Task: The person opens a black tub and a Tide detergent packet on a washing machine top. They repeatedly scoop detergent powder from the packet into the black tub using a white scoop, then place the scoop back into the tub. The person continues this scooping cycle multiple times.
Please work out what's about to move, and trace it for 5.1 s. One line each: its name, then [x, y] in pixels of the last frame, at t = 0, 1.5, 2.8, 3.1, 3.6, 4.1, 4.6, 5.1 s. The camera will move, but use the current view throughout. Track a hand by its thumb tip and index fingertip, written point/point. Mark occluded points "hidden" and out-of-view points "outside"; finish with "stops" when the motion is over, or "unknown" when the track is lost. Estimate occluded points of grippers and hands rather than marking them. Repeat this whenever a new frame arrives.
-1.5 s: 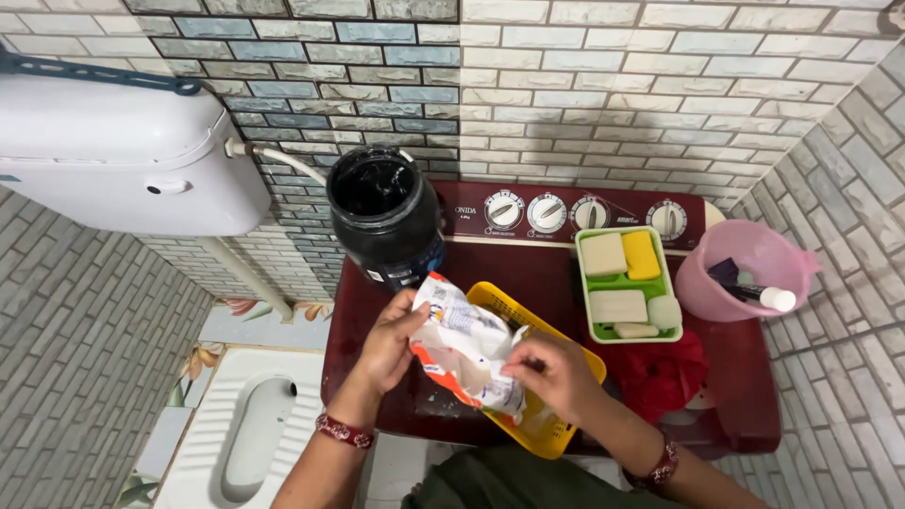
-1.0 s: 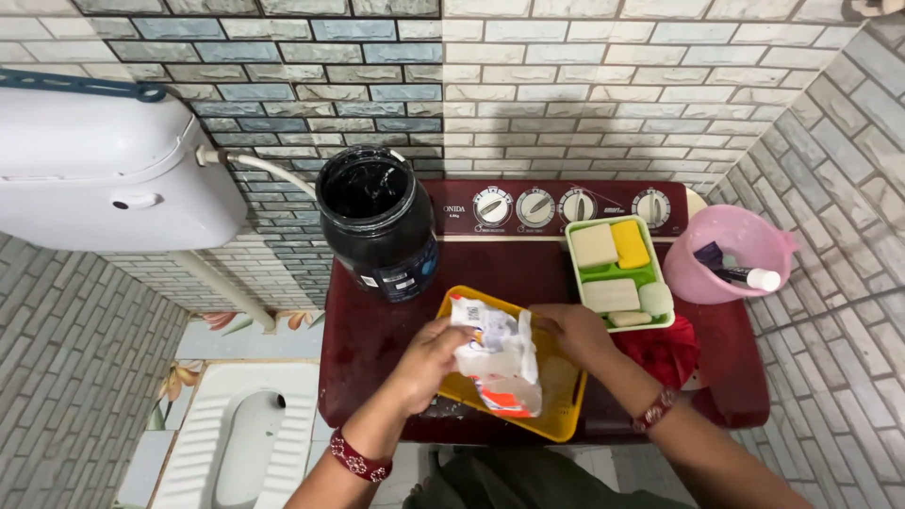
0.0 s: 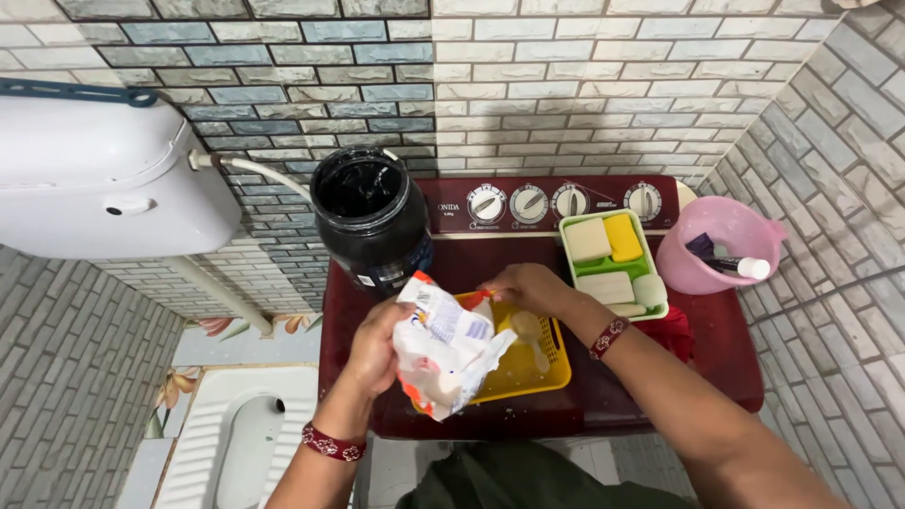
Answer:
white and orange detergent packet: [447, 346] [452, 323] [445, 327] [437, 341] [440, 342] [440, 342] [440, 342] [494, 306]
yellow plastic basket: [502, 348] [482, 361] [482, 361] [483, 367] [481, 369] [478, 353] [512, 288] [512, 288]
translucent white scoop: [529, 332] [529, 332] hidden hidden [522, 333] [542, 292] [560, 316] [523, 333]
left hand: [407, 308]/[432, 300] [409, 315]/[409, 326] [419, 362]/[424, 347] [418, 388]/[426, 376] [367, 350]/[354, 347] [434, 393]/[425, 375] [527, 392]/[526, 386] [471, 325]/[481, 306]
right hand: [499, 301]/[482, 286] [501, 362]/[490, 354] [506, 360]/[503, 315] [517, 340]/[510, 312] [526, 361]/[518, 341] [544, 329]/[545, 317] [590, 321]/[591, 303] [554, 368]/[542, 362]

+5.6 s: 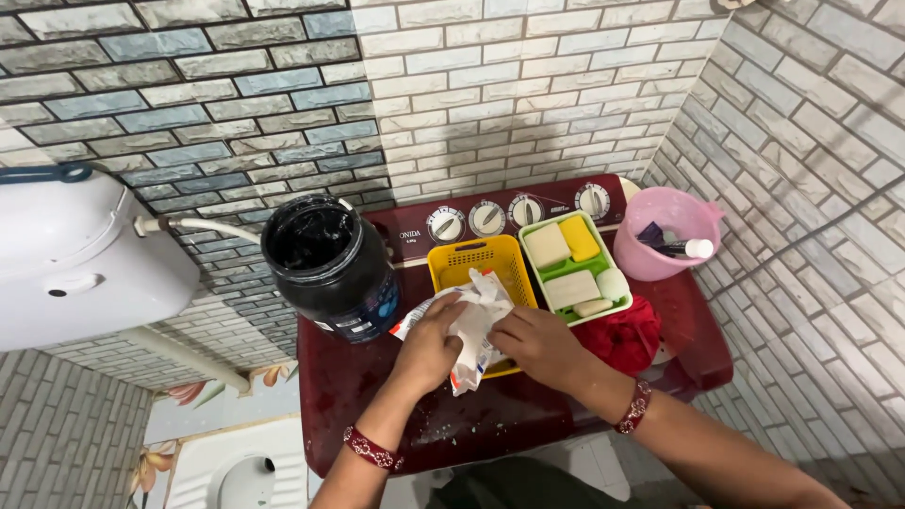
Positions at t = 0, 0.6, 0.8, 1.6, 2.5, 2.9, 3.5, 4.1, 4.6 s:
translucent white scoop: [475, 328] [474, 324] [474, 323] [447, 248] [366, 212] [468, 330] [470, 328] [472, 327] [443, 239]
right hand: [506, 346]/[496, 339] [481, 345]/[477, 337] [493, 331]/[489, 326] [500, 237]/[497, 235] [403, 225]/[402, 215] [492, 349]/[490, 339] [472, 339]/[472, 336] [512, 332]/[510, 327] [493, 249]/[496, 244]

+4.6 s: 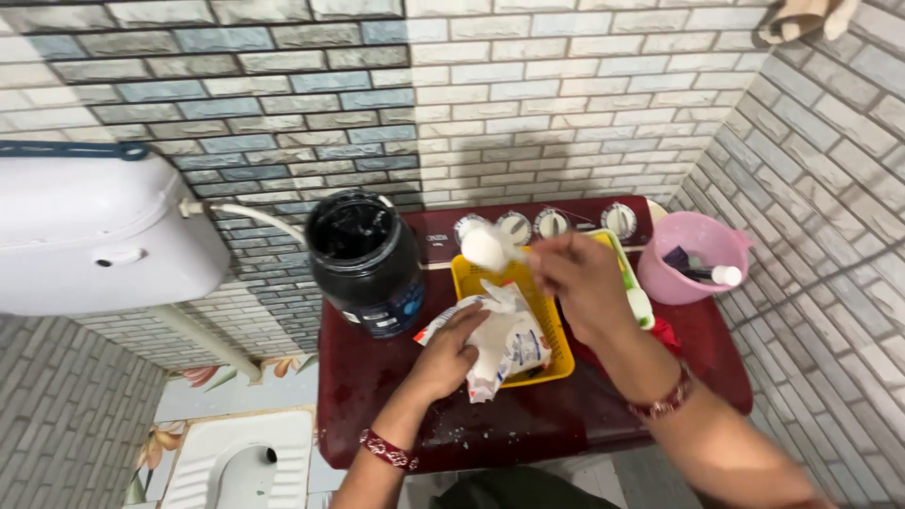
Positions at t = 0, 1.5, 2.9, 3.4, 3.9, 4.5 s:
translucent white scoop: [486, 247] hidden [508, 341] [539, 328] [383, 194] [390, 192]
left hand: [471, 352]/[487, 313] [488, 359]/[490, 325] [514, 384]/[495, 349] [483, 368]/[448, 333] [384, 260]/[276, 236] [383, 269]/[296, 244]
right hand: [535, 261]/[538, 256] [518, 354]/[511, 345] [539, 344]/[535, 342] [581, 330]/[576, 326] [412, 201]/[411, 192] [421, 218]/[422, 201]

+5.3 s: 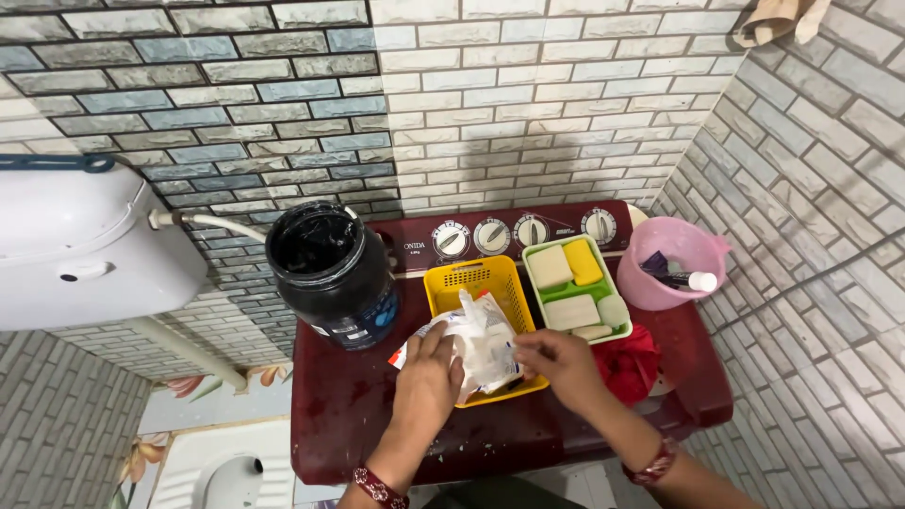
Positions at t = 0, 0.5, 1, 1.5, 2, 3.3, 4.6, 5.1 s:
translucent white scoop: [493, 351] [476, 347] [476, 348] [476, 348] [476, 349] [314, 201] [464, 342] [468, 347]
left hand: [454, 364]/[450, 338] [456, 373]/[459, 330] [467, 364]/[466, 326] [474, 368]/[468, 328] [460, 352]/[459, 330] [460, 365]/[462, 321] [452, 358]/[455, 319] [453, 361]/[453, 316]
right hand: [521, 352]/[516, 343] [489, 345]/[499, 347] [486, 345]/[483, 334] [492, 342]/[488, 336] [502, 363]/[496, 352] [347, 209]/[340, 191] [489, 367]/[485, 363] [475, 359]/[470, 353]

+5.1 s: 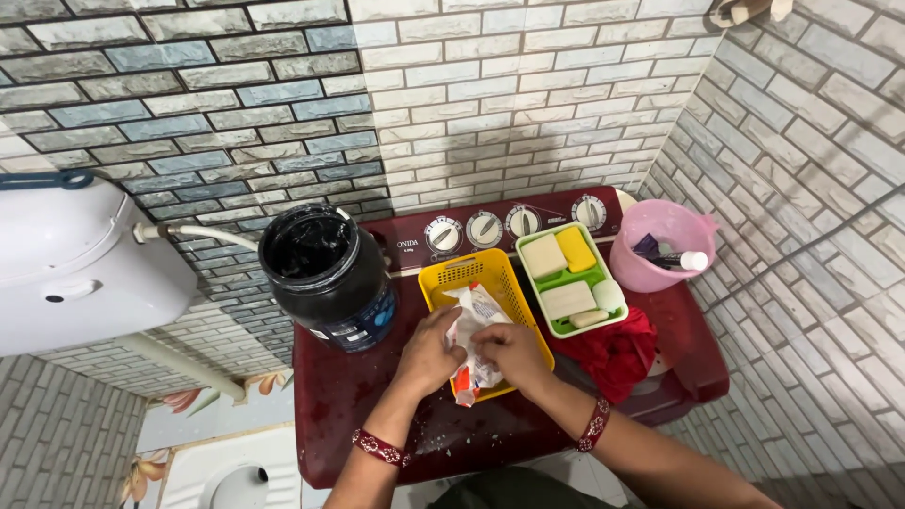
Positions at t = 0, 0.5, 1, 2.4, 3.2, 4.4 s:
translucent white scoop: [472, 337] [476, 341] [436, 258] [471, 335] hidden [355, 213]
right hand: [481, 349]/[475, 343] [508, 344]/[502, 339] [480, 259]/[475, 255] [493, 358]/[484, 348] [483, 355]/[478, 350] [386, 224]/[384, 216]

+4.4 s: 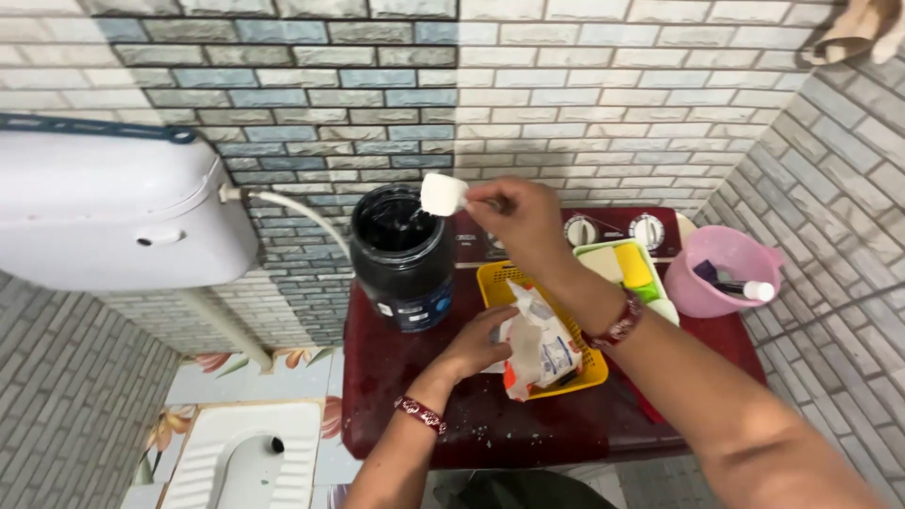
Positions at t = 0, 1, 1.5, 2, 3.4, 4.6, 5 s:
white and orange detergent packet: [534, 344] [531, 341] [522, 337] [524, 338] [538, 340] [532, 323] [541, 344]
translucent white scoop: [445, 195] [533, 327] [526, 334] [519, 340] [391, 193] hidden hidden
left hand: [509, 350]/[515, 310] [506, 350]/[515, 309] [507, 348]/[513, 308] [506, 348]/[512, 306] [531, 347]/[517, 301] [511, 337]/[524, 298] [544, 312]/[550, 294]
right hand: [473, 209]/[471, 201] [560, 337]/[555, 326] [544, 356]/[538, 352] [539, 347]/[534, 340] [422, 229]/[402, 218] [543, 350]/[542, 345] [553, 329]/[547, 327]

